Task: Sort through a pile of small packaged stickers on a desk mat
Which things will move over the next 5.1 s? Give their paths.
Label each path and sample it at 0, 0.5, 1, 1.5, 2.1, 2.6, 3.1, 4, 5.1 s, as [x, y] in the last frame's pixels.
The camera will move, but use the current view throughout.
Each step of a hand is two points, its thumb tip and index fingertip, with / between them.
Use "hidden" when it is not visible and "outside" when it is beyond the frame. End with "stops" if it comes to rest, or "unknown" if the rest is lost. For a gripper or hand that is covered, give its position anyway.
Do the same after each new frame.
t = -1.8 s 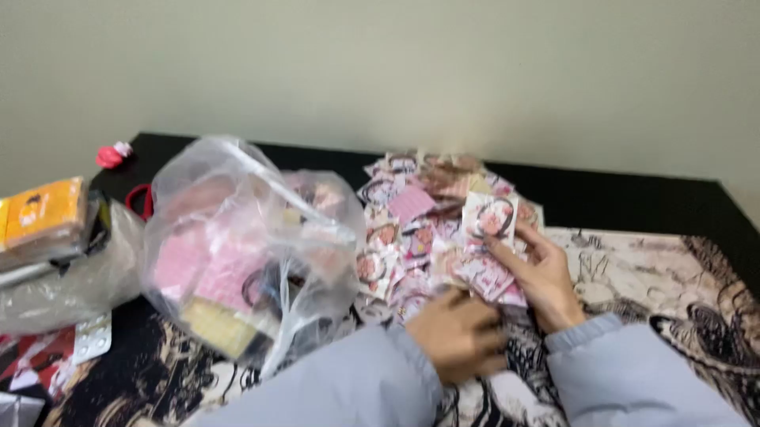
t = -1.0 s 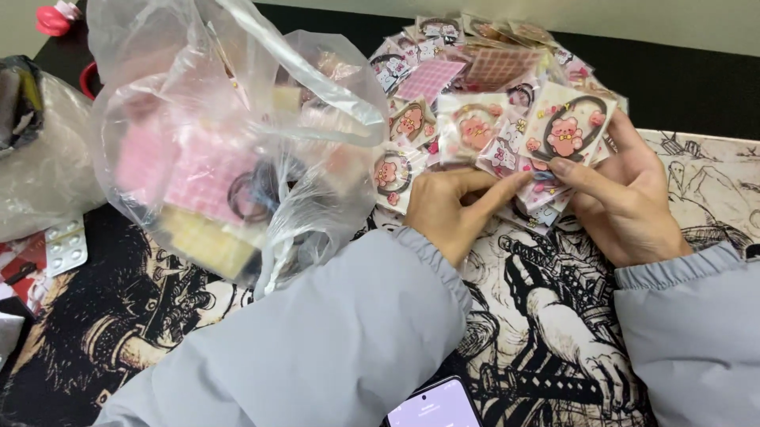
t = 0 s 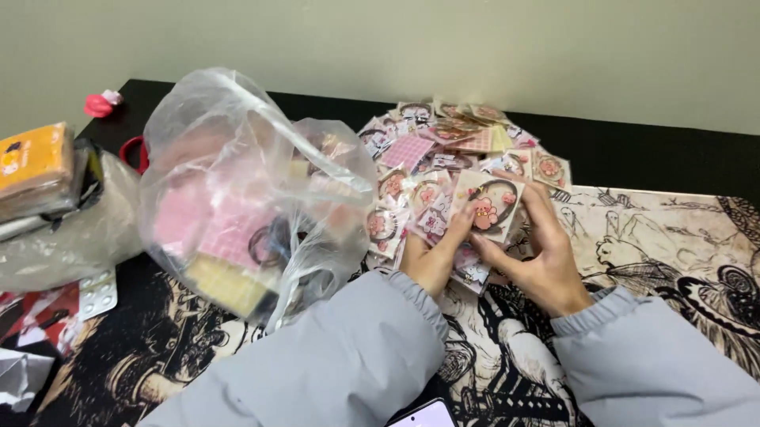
stack of sticker packets: [463, 219] [469, 231] [463, 229] [497, 238] [477, 237] [522, 240] [524, 231] [527, 240] [515, 235]
cream packet with pink bear: [488, 206] [498, 231] hidden hidden hidden [556, 242] [558, 228] [723, 186] [714, 221]
left hand: [488, 210]/[475, 194] [496, 232]/[439, 224] [499, 252]/[479, 188] [494, 219]/[502, 198] [496, 257]/[484, 225] [562, 260]/[553, 225] [568, 240]/[536, 222] [567, 265]/[539, 232] [564, 251]/[538, 229]
right hand: [471, 248]/[498, 179] [461, 271]/[490, 184] [444, 284]/[479, 186] [471, 283]/[506, 193] [452, 290]/[493, 184] [596, 240]/[601, 234] [607, 216]/[582, 221] [759, 211]/[735, 199] [606, 234]/[582, 256]

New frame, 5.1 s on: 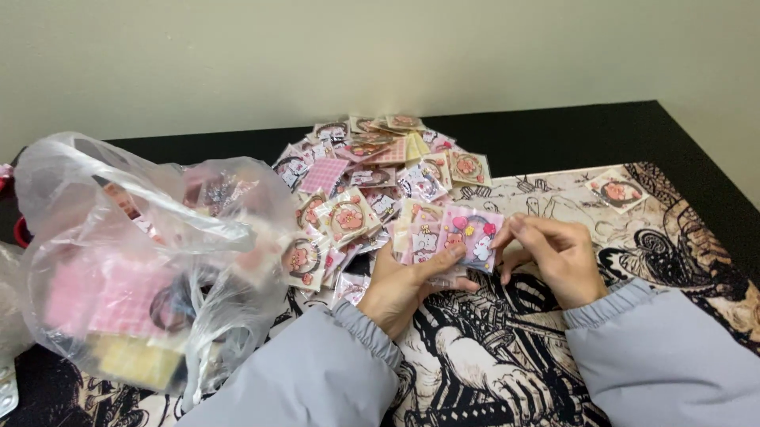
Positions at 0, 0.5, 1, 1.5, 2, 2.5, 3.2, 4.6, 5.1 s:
stack of sticker packets: [427, 240] [431, 239] [434, 233] [446, 234] [441, 236] [445, 237] [426, 229] [444, 232] [434, 224]
pink packet with colorful dots: [471, 237] [474, 233] [494, 223] [510, 211] [577, 164] [637, 206] [637, 206] hidden hidden
pink packet with white characters: hidden hidden [445, 236] [461, 241] [468, 240] [475, 239] [475, 229] [643, 199] [633, 211]
left hand: [469, 249]/[451, 228] [433, 238]/[443, 226] [449, 234]/[452, 233] [456, 249]/[442, 227] [456, 250]/[442, 226] [461, 247]/[446, 226] [446, 233]/[441, 224] [457, 232]/[447, 234] [456, 233]/[443, 225]
right hand: [512, 222]/[497, 247] [516, 217]/[498, 239] [541, 196]/[521, 227] [560, 187]/[536, 217] [603, 189]/[588, 175] [598, 188]/[586, 173] [526, 209]/[504, 237] [597, 195]/[630, 173] [514, 210]/[497, 226]

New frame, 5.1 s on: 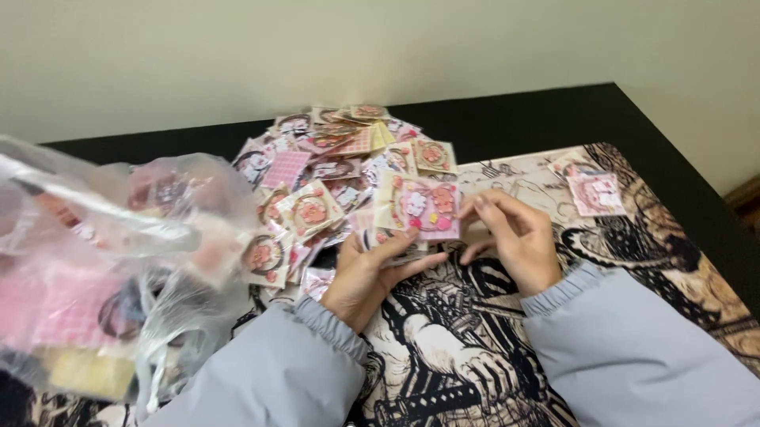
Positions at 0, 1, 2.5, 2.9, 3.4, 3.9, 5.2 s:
stack of sticker packets: [398, 217] [396, 220] [407, 232] [400, 234] [399, 230] stops
pink packet with two bears and dots: [427, 208] [458, 193] [595, 193] [595, 193] [595, 193] [595, 193] hidden
cream packet with pink bear: hidden [421, 203] [436, 214] [438, 210] [440, 222] [474, 165] [592, 182]
cream packet with bear and black ring: hidden hidden hidden hidden hidden [419, 215] [436, 214]
left hand: [418, 225]/[408, 217] [404, 216]/[393, 210] [416, 220]/[420, 225] [415, 213]/[420, 221] [424, 226]/[415, 225] [394, 229]/[407, 220] [413, 218]/[418, 222]
right hand: [477, 198]/[462, 215] [509, 183]/[492, 204] [525, 178]/[506, 168] [487, 200]/[471, 215] [487, 198]/[466, 223] [517, 184]/[499, 174] [496, 194]/[483, 207]

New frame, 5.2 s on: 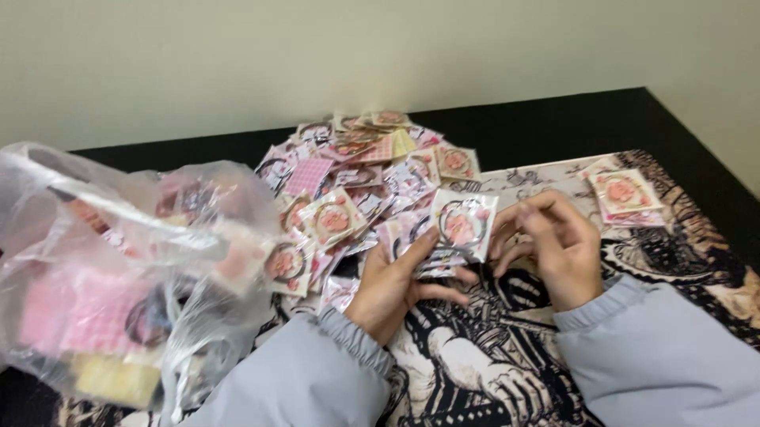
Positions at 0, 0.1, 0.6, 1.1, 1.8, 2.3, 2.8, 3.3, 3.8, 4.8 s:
stack of sticker packets: [427, 237] [429, 239] [429, 234] [424, 233] [425, 233] [436, 230] [439, 238] [437, 236] [426, 228] [424, 222]
cream packet with bear and black ring: [463, 224] [463, 227] [470, 216] [464, 211] [471, 207] [486, 186] [602, 146] [646, 196] stops
lilac packet with white cat: hidden hidden hidden hidden [438, 234] [455, 226] [476, 236] [474, 233] [458, 221] [485, 173]
cream packet with bear and black ring: hidden hidden hidden hidden hidden hidden [427, 237] [426, 235] [409, 229] [438, 212]
left hand: [438, 229]/[443, 232] [439, 231]/[443, 234] [416, 234]/[421, 232] [422, 220]/[451, 235] [434, 229]/[437, 241] [437, 234]/[443, 234] [451, 245]/[454, 243] [447, 238]/[448, 244] [439, 223]/[442, 229] [430, 233]/[439, 232]
right hand: [525, 204]/[511, 217] [521, 207]/[508, 224] [530, 196]/[501, 208] [519, 196]/[493, 211] [528, 193]/[502, 211] [542, 188]/[513, 194] [587, 185]/[607, 156] [536, 189]/[522, 181] [510, 205]/[491, 225] [528, 195]/[506, 185]

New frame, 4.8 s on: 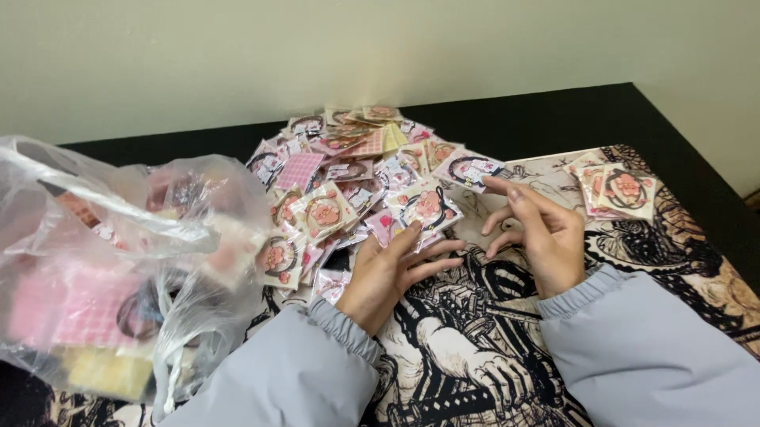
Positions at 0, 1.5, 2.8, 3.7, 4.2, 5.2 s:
stack of sticker packets: [412, 217] [429, 221] hidden hidden hidden hidden
lilac packet with white cat: [470, 170] [612, 171] [612, 171] hidden hidden hidden
cream packet with bear and black ring: [425, 208] [443, 210] [484, 162] [623, 171] [623, 171] hidden
pink packet with bears and hearts: [386, 224] [405, 221] [435, 209] [441, 212] [456, 182] [614, 173]
left hand: [418, 228]/[427, 226] [425, 220]/[434, 235] [423, 220]/[446, 239] [429, 226]/[450, 237] [424, 221]/[454, 227] [440, 230]/[467, 231]
right hand: [512, 190]/[491, 180] [490, 205]/[470, 224] [513, 183]/[494, 178] [487, 208]/[472, 218] [503, 190]/[482, 196] [537, 174]/[542, 152]

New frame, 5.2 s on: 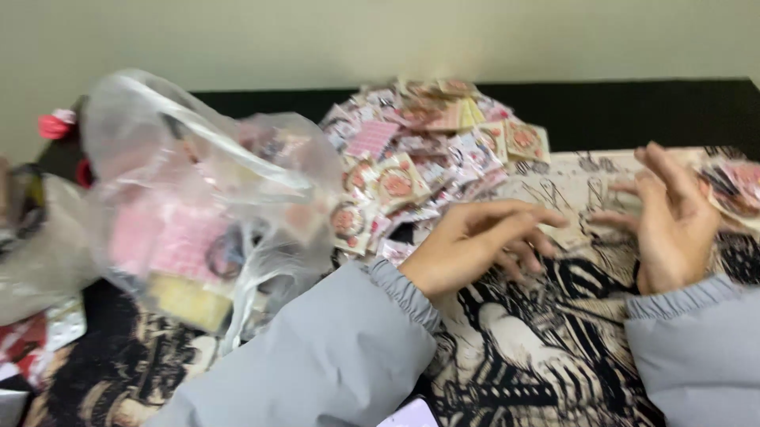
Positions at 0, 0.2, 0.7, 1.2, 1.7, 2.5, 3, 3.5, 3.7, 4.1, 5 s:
bunch of packets with rabbit design on top: hidden [391, 286] [384, 278] [370, 196] [369, 194] [419, 92] [401, 99] [406, 172] [377, 186] [357, 185] [324, 136]
small bunch of cream packets: hidden hidden hidden hidden [377, 204] [378, 138] [388, 147] hidden hidden hidden hidden
left hand: [538, 218]/[565, 223] [496, 232]/[510, 228] [365, 213]/[356, 195] [381, 226]/[376, 175] [380, 245]/[364, 185] [399, 134]/[368, 146] [414, 116]/[400, 113] [423, 109]/[495, 143] [443, 120]/[504, 156] [435, 115]/[455, 117] [361, 95]/[367, 88]
right hand: [641, 173]/[649, 149] [619, 183]/[605, 163] [402, 283]/[428, 251] [406, 214]/[405, 146] [414, 208]/[416, 182] [463, 125]/[451, 108] [457, 130]/[441, 104] [495, 182]/[463, 144] [474, 186]/[450, 154] [430, 241]/[391, 104] [407, 216]/[396, 176]

